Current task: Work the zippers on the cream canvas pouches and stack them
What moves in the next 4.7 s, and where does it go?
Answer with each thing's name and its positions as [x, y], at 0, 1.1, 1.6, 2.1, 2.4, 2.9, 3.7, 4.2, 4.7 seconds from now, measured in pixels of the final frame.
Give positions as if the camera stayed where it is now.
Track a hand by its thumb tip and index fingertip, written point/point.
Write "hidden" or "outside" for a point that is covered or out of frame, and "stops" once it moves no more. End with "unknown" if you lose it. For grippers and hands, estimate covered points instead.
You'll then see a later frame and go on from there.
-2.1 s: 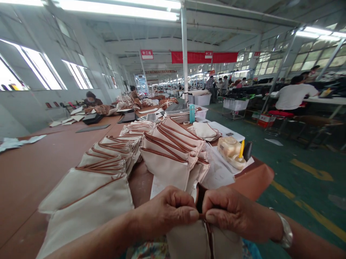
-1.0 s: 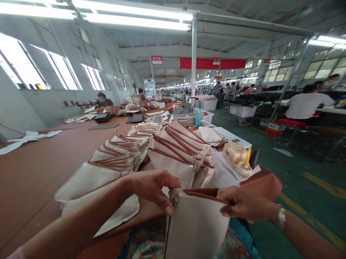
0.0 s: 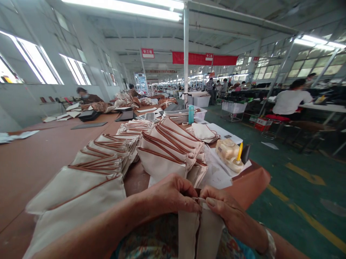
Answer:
cream canvas pouch with brown trim: [199, 230] [200, 240] [203, 243] [205, 241] [202, 231] [187, 146] hidden hidden hidden
cream canvas pouch with brown trim: hidden hidden hidden hidden hidden hidden [156, 163] [149, 201] [169, 234]
small stack of cream canvas pouches: hidden hidden hidden hidden hidden hidden [163, 149] [160, 164] [134, 192]
left hand: [202, 212]/[197, 211] [208, 218]/[186, 224] [202, 228]/[197, 233] [204, 230]/[197, 232] [204, 221]/[187, 224] [165, 123]/[165, 111] [177, 169]/[175, 170] [141, 190]/[132, 196] [173, 235]/[170, 215]
right hand: [206, 200]/[205, 212] [211, 230]/[201, 227] [209, 215]/[214, 232] [212, 203]/[214, 227] [207, 203]/[218, 218] [210, 125]/[205, 128] [171, 141]/[166, 141] [159, 153]/[158, 152] [178, 193]/[170, 205]

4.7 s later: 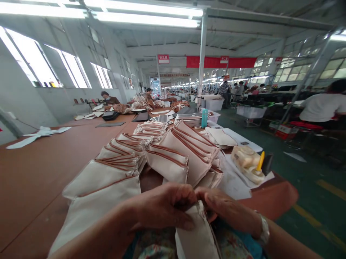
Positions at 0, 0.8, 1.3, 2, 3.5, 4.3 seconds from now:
cream canvas pouch with brown trim: [196, 234] [215, 252] [216, 251] [223, 254] [225, 255] [227, 258]
left hand: [202, 235]/[194, 216] [220, 226]/[215, 222] [211, 215]/[211, 221] [215, 220]/[218, 225] [207, 221]/[209, 225] [223, 229]/[223, 234]
right hand: [203, 195]/[192, 206] [217, 226]/[220, 226] [213, 226]/[219, 220] [224, 221]/[227, 225] [227, 227]/[227, 228] [227, 227]/[225, 228]

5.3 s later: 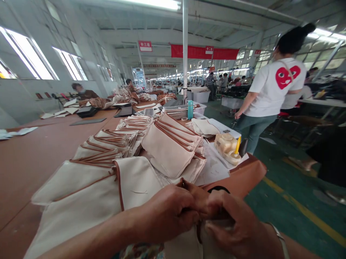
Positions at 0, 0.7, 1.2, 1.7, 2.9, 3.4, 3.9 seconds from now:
cream canvas pouch with brown trim: [197, 237] [202, 235] [200, 231] [226, 206] [195, 225] [205, 217] [205, 217]
left hand: [195, 216]/[194, 229] [201, 221]/[200, 218] [194, 209]/[188, 217] [195, 239]/[174, 218] [212, 230]/[196, 208] [202, 204]/[203, 206] [198, 193]/[196, 200]
right hand: [211, 224]/[208, 217] [208, 206]/[214, 216] [207, 209]/[211, 215] [243, 184]/[249, 197] [210, 212]/[211, 212] [213, 201]/[212, 207] [204, 194]/[207, 197]

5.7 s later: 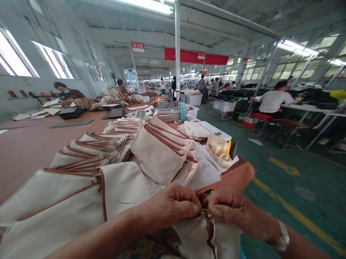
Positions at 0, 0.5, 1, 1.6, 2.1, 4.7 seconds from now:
cream canvas pouch with brown trim: [207, 236] [214, 238] [217, 239] [218, 241] [206, 241] hidden
small stack of cream canvas pouches: [125, 190] [125, 190] [125, 190] [125, 190] [125, 190] [131, 199]
left hand: [201, 212]/[198, 221] [192, 207]/[199, 214] [194, 206]/[195, 214] [195, 222]/[198, 229] [196, 212]/[199, 223] [104, 175]/[105, 166]
right hand: [214, 214]/[217, 224] [207, 209]/[202, 218] [206, 213]/[200, 221] [205, 211]/[202, 220] [208, 212]/[208, 227] [184, 152]/[183, 146]

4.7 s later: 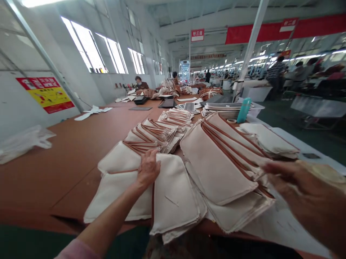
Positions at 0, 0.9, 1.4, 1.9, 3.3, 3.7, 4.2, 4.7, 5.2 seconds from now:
small stack of cream canvas pouches: [176, 194] [175, 185] [176, 193] [198, 233] stops
left hand: [158, 162]/[159, 154] [180, 181]/[185, 185] [187, 144]/[195, 139] unknown
right hand: [271, 180]/[267, 168] [199, 237]/[200, 221] [182, 232]/[176, 230] unknown

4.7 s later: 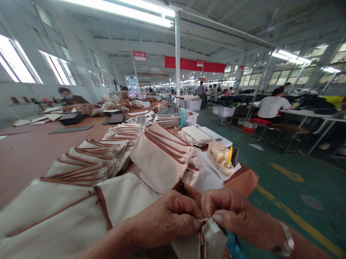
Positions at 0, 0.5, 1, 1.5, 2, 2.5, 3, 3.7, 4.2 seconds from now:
cream canvas pouch with brown trim: [201, 240] [203, 237] [203, 234] [197, 243] [193, 255] [207, 255] [213, 246] [208, 251] [204, 251]
left hand: [207, 228]/[202, 240] [201, 217]/[200, 222] [192, 212]/[197, 222] unknown
right hand: [212, 220]/[214, 226] [202, 212]/[209, 214] [202, 212]/[206, 214] [206, 220]/[206, 225] [214, 240]/[211, 247] [207, 223]/[222, 242] [228, 220]/[239, 234] [239, 237]/[227, 217] [215, 233]/[225, 239]

